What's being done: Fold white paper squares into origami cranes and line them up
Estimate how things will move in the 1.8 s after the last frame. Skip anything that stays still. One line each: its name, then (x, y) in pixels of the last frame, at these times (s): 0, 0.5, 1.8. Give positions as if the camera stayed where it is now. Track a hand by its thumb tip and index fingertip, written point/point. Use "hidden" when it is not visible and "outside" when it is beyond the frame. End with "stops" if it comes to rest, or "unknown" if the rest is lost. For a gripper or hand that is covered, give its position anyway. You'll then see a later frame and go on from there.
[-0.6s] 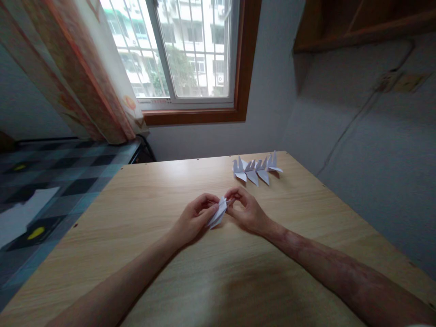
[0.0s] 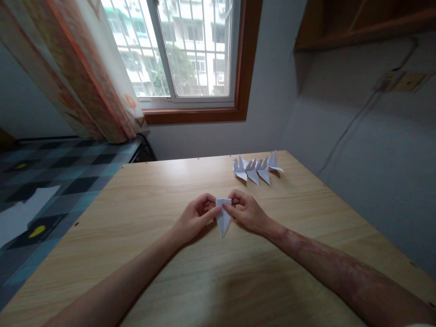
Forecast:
right hand: (222, 205)/(228, 208) (224, 211)/(218, 195) (224, 202)/(225, 202)

